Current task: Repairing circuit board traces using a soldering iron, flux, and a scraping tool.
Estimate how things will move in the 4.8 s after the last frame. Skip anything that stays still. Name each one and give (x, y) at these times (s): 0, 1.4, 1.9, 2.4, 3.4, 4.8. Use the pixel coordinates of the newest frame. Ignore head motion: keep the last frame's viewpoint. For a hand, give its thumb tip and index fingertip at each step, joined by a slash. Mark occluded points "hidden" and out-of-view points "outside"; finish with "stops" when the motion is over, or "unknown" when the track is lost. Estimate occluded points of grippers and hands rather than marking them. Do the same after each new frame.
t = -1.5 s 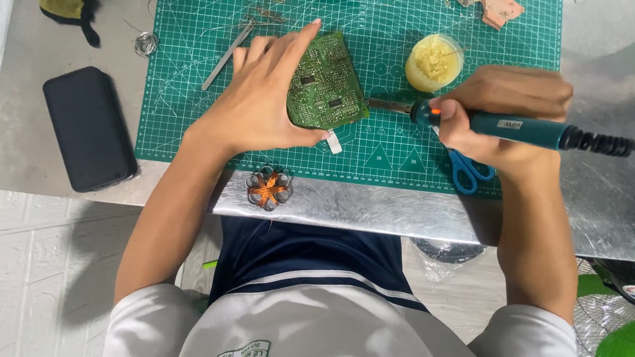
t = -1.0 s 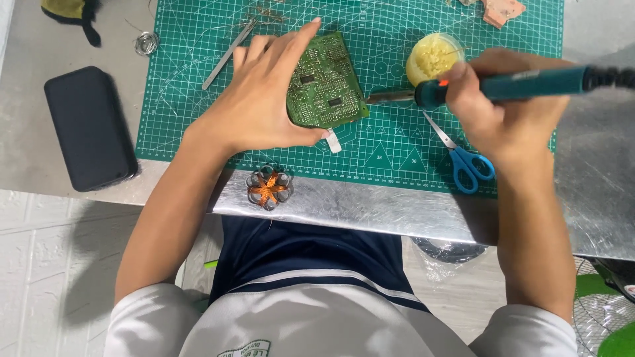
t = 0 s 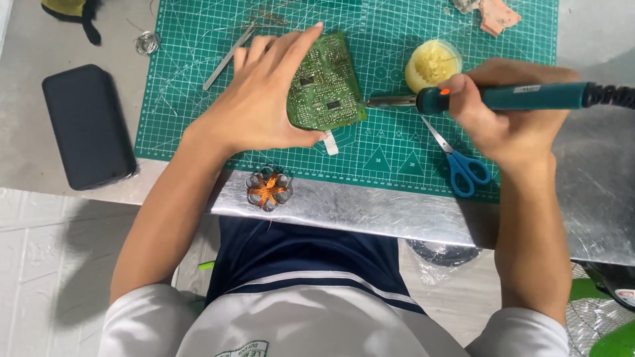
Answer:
small green circuit board: (322, 83) (323, 82) (323, 82) (323, 82) (323, 83) (334, 71)
teal soldering iron: (486, 98) (486, 105) (486, 107) (486, 108) (482, 120) (511, 101)
left hand: (322, 141)/(320, 29) (322, 142)/(319, 29) (323, 142)/(320, 29) (323, 142)/(320, 29) (323, 142)/(321, 30) (341, 131)/(347, 47)
right hand: (450, 77)/(454, 98) (456, 79)/(450, 88) (455, 81)/(452, 89) (455, 80)/(451, 90) (442, 91)/(454, 125) (501, 71)/(548, 61)

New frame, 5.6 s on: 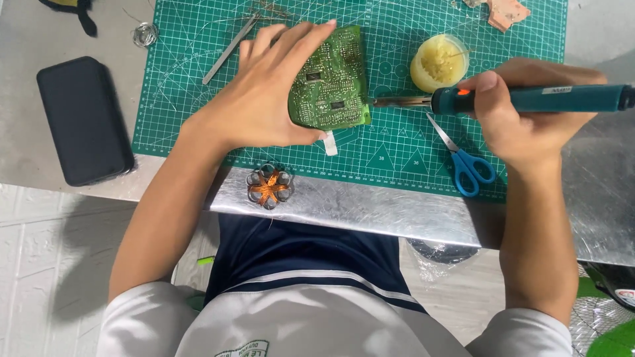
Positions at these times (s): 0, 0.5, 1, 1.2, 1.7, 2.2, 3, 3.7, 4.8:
small green circuit board: (328, 79) (327, 79) (327, 81) (327, 82) (326, 83) (338, 77) (340, 77) (341, 73) (341, 64)
teal soldering iron: (504, 99) (504, 100) (498, 109) (502, 72) (499, 94) (555, 68) (529, 80) outside (600, 40)
left hand: (322, 139)/(333, 26) (322, 140)/(333, 26) (321, 140)/(331, 26) (321, 138)/(331, 26) (321, 137)/(333, 25) (323, 136)/(346, 40) (323, 134)/(351, 45) (326, 136)/(345, 30) (327, 130)/(339, 20)
right hand: (483, 71)/(494, 81) (482, 74)/(488, 77) (465, 88)/(471, 93) (481, 51)/(469, 70) (469, 79)/(467, 91) (565, 31)/(549, 57) (503, 55)/(489, 80) outside (614, 21)/(584, 59)

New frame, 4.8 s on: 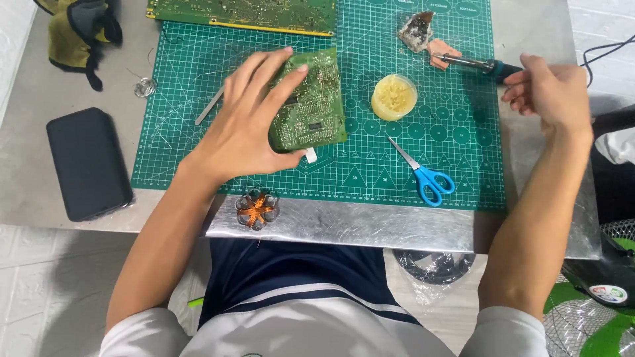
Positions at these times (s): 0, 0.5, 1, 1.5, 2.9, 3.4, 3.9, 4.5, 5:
small green circuit board: (308, 100) (292, 125) (291, 117) (291, 117) (291, 117) (300, 118) (313, 120) (326, 123) (325, 122)
metal tweezers: (212, 103) (212, 103) (212, 103) (220, 76) (352, 151) (388, 101) (366, 119) (347, 125) (345, 126)
left hand: (304, 154)/(304, 69) (277, 160)/(297, 79) (138, 34)/(161, 64) (191, 87)/(202, 86) (357, 160)/(365, 162) (329, 154)/(277, 78) (300, 173)/(304, 82) (310, 169)/(327, 100) (307, 165)/(326, 100)
right hand: (520, 58)/(506, 87) (435, 150)/(425, 147) (438, 117)/(440, 133) (427, 119)/(420, 104) (360, 155)/(354, 159) (377, 108)/(371, 129) (345, 134)/(351, 144) (325, 131)/(329, 140) (325, 130)/(329, 143)

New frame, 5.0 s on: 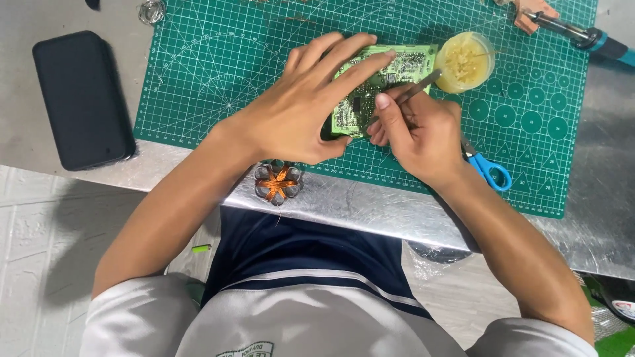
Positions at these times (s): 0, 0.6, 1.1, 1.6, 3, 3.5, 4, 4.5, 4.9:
metal tweezers: (405, 97) (397, 96) (396, 103) (395, 108) (402, 103) stops
left hand: (344, 140)/(387, 59) (345, 137)/(383, 55) (346, 139)/(382, 52) (345, 138)/(381, 52) (336, 145)/(379, 50) stops
right hand: (380, 101)/(378, 116) (376, 99)/(374, 113) (378, 105)/(370, 127) (376, 107)/(370, 125) (382, 104)/(374, 120) stops

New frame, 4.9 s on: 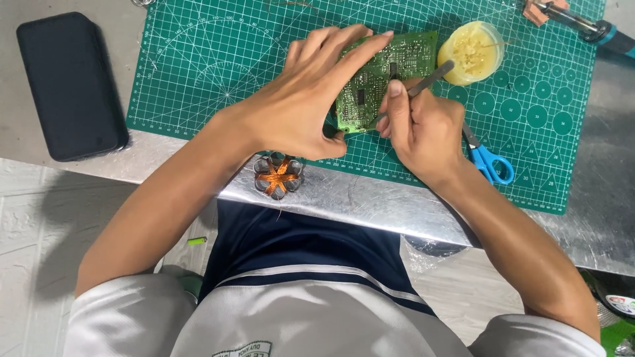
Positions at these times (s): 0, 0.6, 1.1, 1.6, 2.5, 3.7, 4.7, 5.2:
metal tweezers: (413, 92) (411, 91) (403, 121) (443, 93) (400, 93) (398, 92) (418, 91) (437, 102)
left hand: (338, 142)/(386, 39) (340, 142)/(387, 42) (341, 142)/(388, 41) (339, 144)/(386, 40) (343, 143)/(388, 42) (343, 137)/(382, 38) (344, 136)/(382, 36) (358, 144)/(386, 39)
right hand: (395, 91)/(383, 111) (394, 92)/(382, 115) (384, 114)/(380, 128) (411, 92)/(395, 112) (379, 95)/(375, 111) (376, 93)/(375, 103) (398, 92)/(384, 109) (404, 98)/(410, 123)

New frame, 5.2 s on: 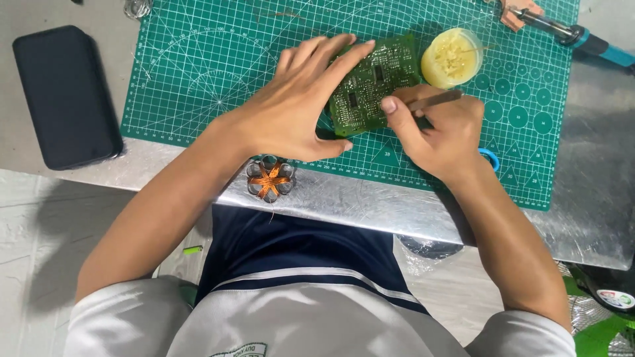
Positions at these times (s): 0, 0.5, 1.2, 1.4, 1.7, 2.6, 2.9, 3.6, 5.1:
small green circuit board: (371, 84) (371, 85) (363, 77) (367, 74) (366, 74) (367, 72) (368, 71) (374, 72) (377, 72)
teal soldering iron: (581, 39) (581, 39) (581, 39) (581, 39) (581, 39) outside outside (543, 36) (498, 60)
metal tweezers: (421, 104) (423, 119) (391, 142) (389, 154) stops
left hand: (348, 147)/(371, 46) (352, 146)/(371, 44) (341, 132)/(361, 29) (343, 130)/(356, 24) (340, 130)/(346, 24) (340, 131)/(347, 21) (336, 129)/(344, 21) (341, 127)/(350, 23) (343, 126)/(353, 20)
right hand: (388, 101)/(396, 125) (415, 107)/(396, 114) (388, 149)/(390, 147) (412, 153)/(383, 141) outside outside outside (567, 18)/(555, 22) (479, 38)/(484, 49)

